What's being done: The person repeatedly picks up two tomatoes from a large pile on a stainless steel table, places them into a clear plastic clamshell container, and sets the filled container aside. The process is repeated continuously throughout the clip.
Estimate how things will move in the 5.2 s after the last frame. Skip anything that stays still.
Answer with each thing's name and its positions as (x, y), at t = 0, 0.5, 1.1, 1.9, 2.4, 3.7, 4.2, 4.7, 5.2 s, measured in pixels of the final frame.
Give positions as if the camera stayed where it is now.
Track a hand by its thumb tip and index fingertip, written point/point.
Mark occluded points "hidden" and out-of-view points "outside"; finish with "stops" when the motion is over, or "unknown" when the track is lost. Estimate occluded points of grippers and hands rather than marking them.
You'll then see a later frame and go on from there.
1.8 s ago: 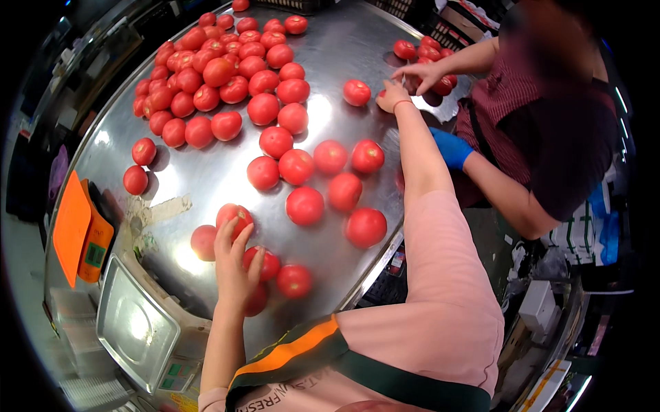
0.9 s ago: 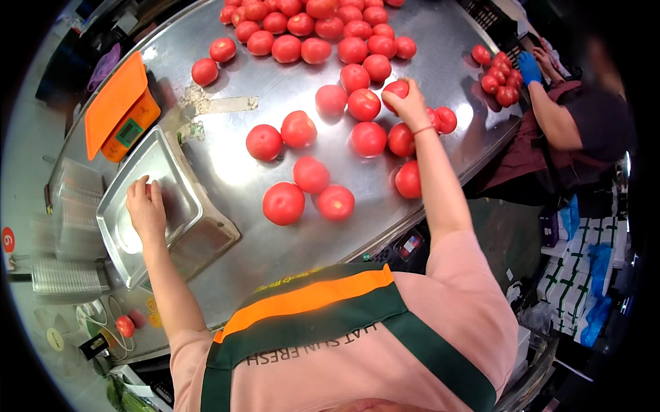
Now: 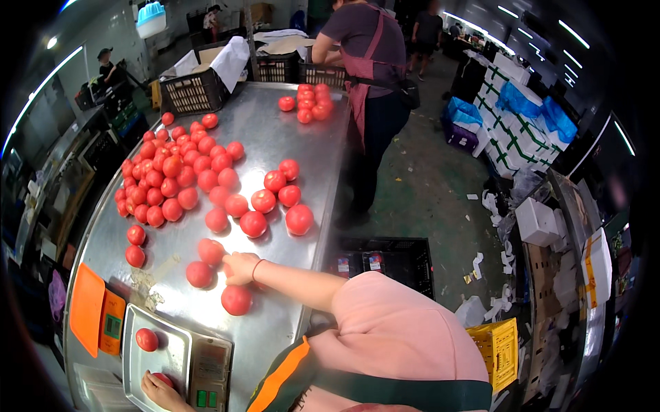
red tomato: hidden (231, 333) (256, 342) (259, 327) (246, 313) (167, 338) stops
red tomato: (233, 268) (264, 274) stops
red tomato: hidden hidden hidden (282, 200) (251, 177) (254, 317) stops
left hand: (154, 374)/(146, 376) (236, 348)/(203, 336) (254, 338)/(248, 328) (260, 322)/(253, 313) (256, 315)/(238, 302) (109, 410)/(102, 406) unknown
right hand: (227, 283)/(230, 270) (220, 304)/(223, 320) (233, 262)/(221, 253) (272, 210)/(278, 193) (251, 161)/(243, 168) (212, 343)/(193, 322) (297, 290)/(295, 286) (290, 321)/(285, 315) (160, 344)/(148, 329)

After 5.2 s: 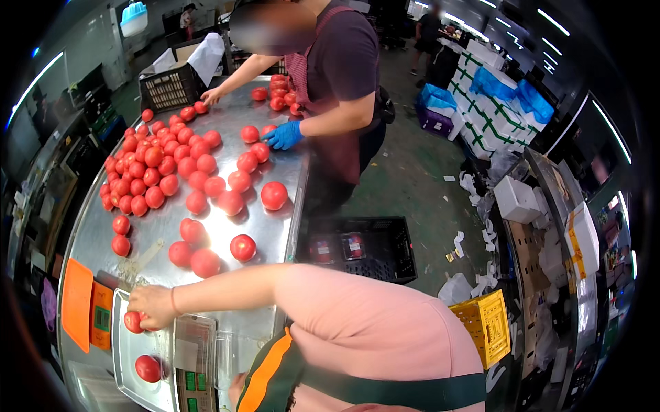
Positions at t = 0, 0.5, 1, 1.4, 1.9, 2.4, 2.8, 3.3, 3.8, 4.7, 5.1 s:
small red tomato: (134, 321) (134, 321) (134, 321) (134, 321) (134, 321) (214, 352) (263, 362) (257, 368) outside hidden hidden
red tomato: (148, 368) (148, 366) (165, 393) (204, 377) (216, 376) (226, 374) (234, 373) (232, 378) outside outside hidden
red tomato: (151, 317) (150, 321) (188, 286) (226, 324) (244, 340) (244, 340) (244, 340) (239, 341) outside outside hidden
clear plastic clamshell container: (237, 360) (243, 357) (243, 357) (243, 357) (243, 357) (244, 351) (250, 358) (245, 362) outside outside outside
left hand: (255, 386)/(245, 374) (153, 363)/(130, 359) (152, 405)/(151, 382) (193, 381)/(191, 363) (249, 364)/(241, 344) (248, 362)/(236, 347) (206, 383)/(196, 377) (257, 393)/(243, 391) outside outside outside
right hand: (148, 326)/(136, 312) (160, 332)/(143, 312) (183, 287)/(177, 286) (230, 341)/(204, 321) (167, 324)/(160, 316) (215, 367)/(193, 357) (259, 330)/(255, 323) (269, 347)/(259, 341) (237, 407)/(233, 406) outside outside

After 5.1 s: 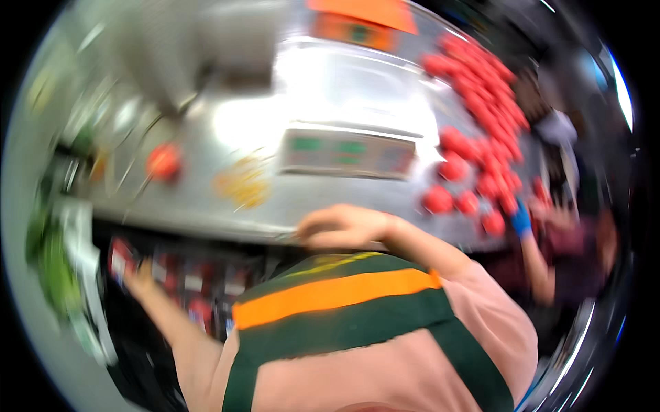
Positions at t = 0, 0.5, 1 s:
left hand: (120, 263)/(127, 256) (302, 154)/(302, 137) (429, 198)/(439, 186)
right hand: (315, 242)/(302, 235) (475, 170)/(486, 163) (495, 167)/(496, 166)

